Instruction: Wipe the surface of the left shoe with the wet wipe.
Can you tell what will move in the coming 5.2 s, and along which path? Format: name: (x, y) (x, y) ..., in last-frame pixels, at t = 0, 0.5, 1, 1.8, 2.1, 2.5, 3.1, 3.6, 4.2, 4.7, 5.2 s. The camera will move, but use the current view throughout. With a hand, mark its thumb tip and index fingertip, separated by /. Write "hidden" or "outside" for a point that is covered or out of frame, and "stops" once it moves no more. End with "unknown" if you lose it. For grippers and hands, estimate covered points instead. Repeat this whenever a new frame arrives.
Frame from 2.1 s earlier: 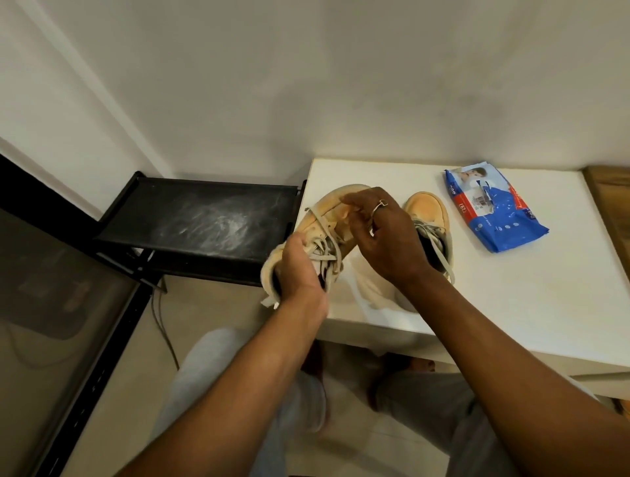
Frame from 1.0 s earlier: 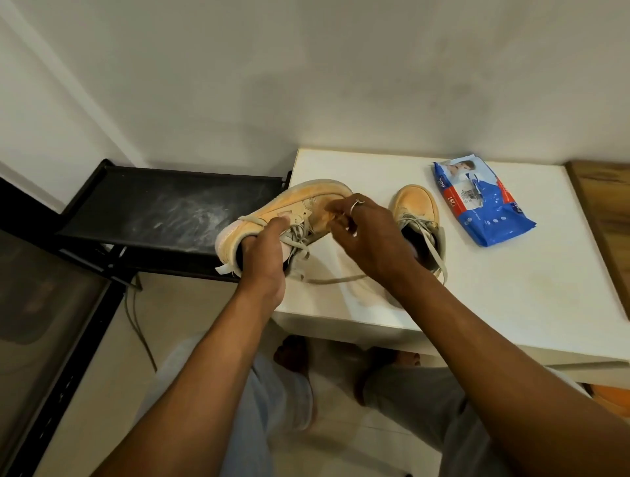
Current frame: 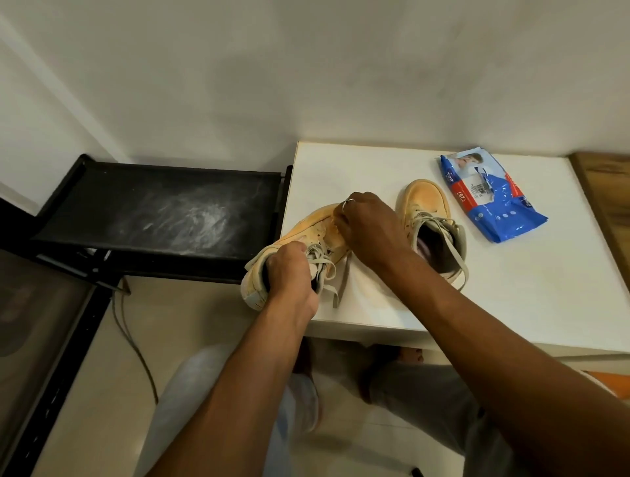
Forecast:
left hand: (306, 247)/(308, 244) (306, 246)/(309, 242) (308, 246)/(309, 243) (326, 247)/(321, 238) (326, 249)/(322, 244) (319, 243)/(318, 245) (324, 249)/(323, 244) (325, 248)/(324, 246) (323, 256)/(320, 252) stops
right hand: (338, 217)/(343, 224) (333, 237)/(331, 238) (349, 221)/(347, 221) (315, 229)/(312, 223) (321, 224)/(315, 219) (317, 226)/(311, 223) (322, 229)/(318, 224) (317, 228)/(312, 224) (321, 243)/(317, 241) (318, 237)/(313, 235) (315, 231)/(313, 228)

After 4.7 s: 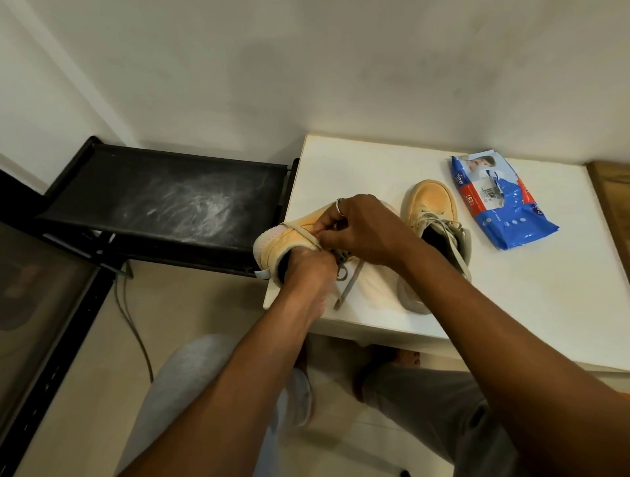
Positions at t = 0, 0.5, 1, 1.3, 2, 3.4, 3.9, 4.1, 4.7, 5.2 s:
crumpled orange-stained wet wipe: hidden hidden hidden hidden (319, 228) hidden hidden (333, 206) (320, 223) (297, 227)
right hand: (319, 232)/(314, 230) (317, 226)/(315, 223) (321, 240)/(319, 240) (320, 235)/(318, 236) (323, 226)/(320, 229) (351, 215)/(345, 217) (339, 223)/(334, 224) (338, 202)/(335, 201) (323, 219)/(317, 217) (305, 222)/(299, 219)

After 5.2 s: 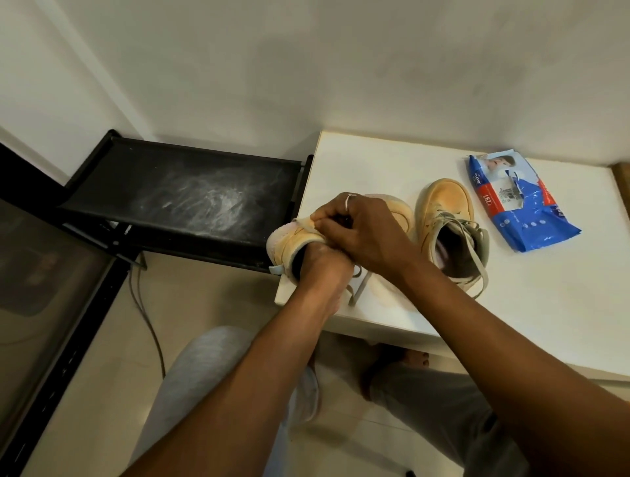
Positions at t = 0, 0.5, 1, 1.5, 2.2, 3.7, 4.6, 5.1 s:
tan lace-up sneaker: (317, 237) (325, 235) (326, 234) (332, 234) (321, 236) (319, 212) (311, 212) (307, 214)
crumpled orange-stained wet wipe: (311, 223) (327, 220) (333, 226) (347, 203) (321, 226) (345, 199) (328, 228) (313, 241)
left hand: (344, 247)/(342, 241) (341, 243)/(340, 248) (343, 243)/(342, 243) (347, 246)/(341, 247) (349, 245)/(346, 242) (350, 243)/(345, 237) (345, 275)/(343, 253) (349, 248)/(339, 223)
right hand: (319, 218)/(313, 215) (330, 213)/(324, 213) (336, 220)/(331, 220) (353, 201)/(348, 194) (328, 219)/(320, 220) (352, 194)/(344, 193) (336, 219)/(326, 211) (323, 236)/(312, 223)

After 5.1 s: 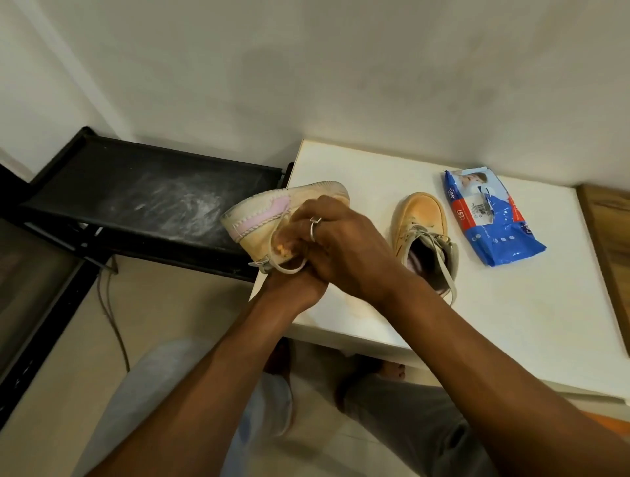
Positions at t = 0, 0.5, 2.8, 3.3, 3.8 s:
crumpled orange-stained wet wipe: (283, 249) (302, 229) (315, 214) (315, 209) (315, 198)
left hand: (323, 257)/(314, 232) (322, 243)/(325, 236) unknown
right hand: (294, 245)/(284, 231) (312, 224)/(300, 218) (318, 210)/(312, 207) (322, 202)/(313, 201) (323, 193)/(312, 193)

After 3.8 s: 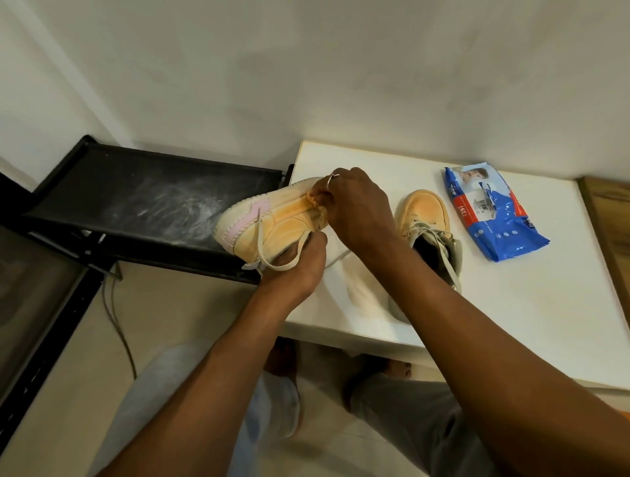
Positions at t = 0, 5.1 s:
crumpled orange-stained wet wipe: (315, 200) (309, 236)
right hand: (324, 194)/(312, 194) (312, 231)/(304, 232)

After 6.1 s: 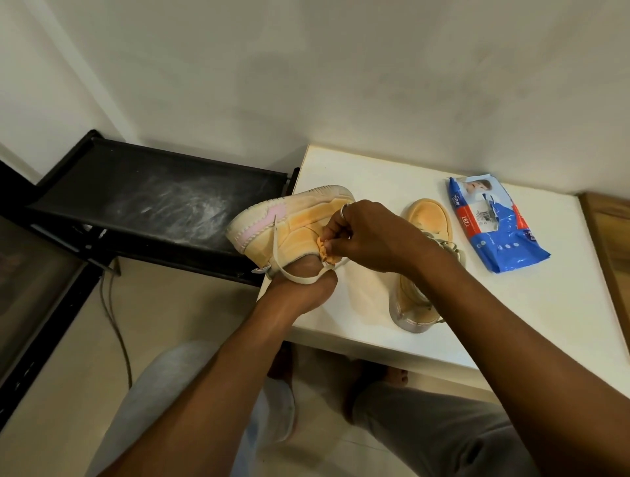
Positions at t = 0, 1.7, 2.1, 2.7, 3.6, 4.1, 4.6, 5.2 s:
tan lace-up sneaker: (292, 226) hidden hidden (290, 231) (314, 250) (311, 252) (311, 257) (313, 257)
crumpled orange-stained wet wipe: (324, 249) (293, 245) (323, 214) (307, 223) hidden hidden hidden hidden
right hand: (322, 245)/(321, 243) (303, 241)/(295, 234) (331, 208)/(322, 211) (313, 218)/(304, 214) (359, 217)/(351, 213) (358, 223)/(357, 223) (349, 227)/(348, 226) (350, 224)/(346, 225)

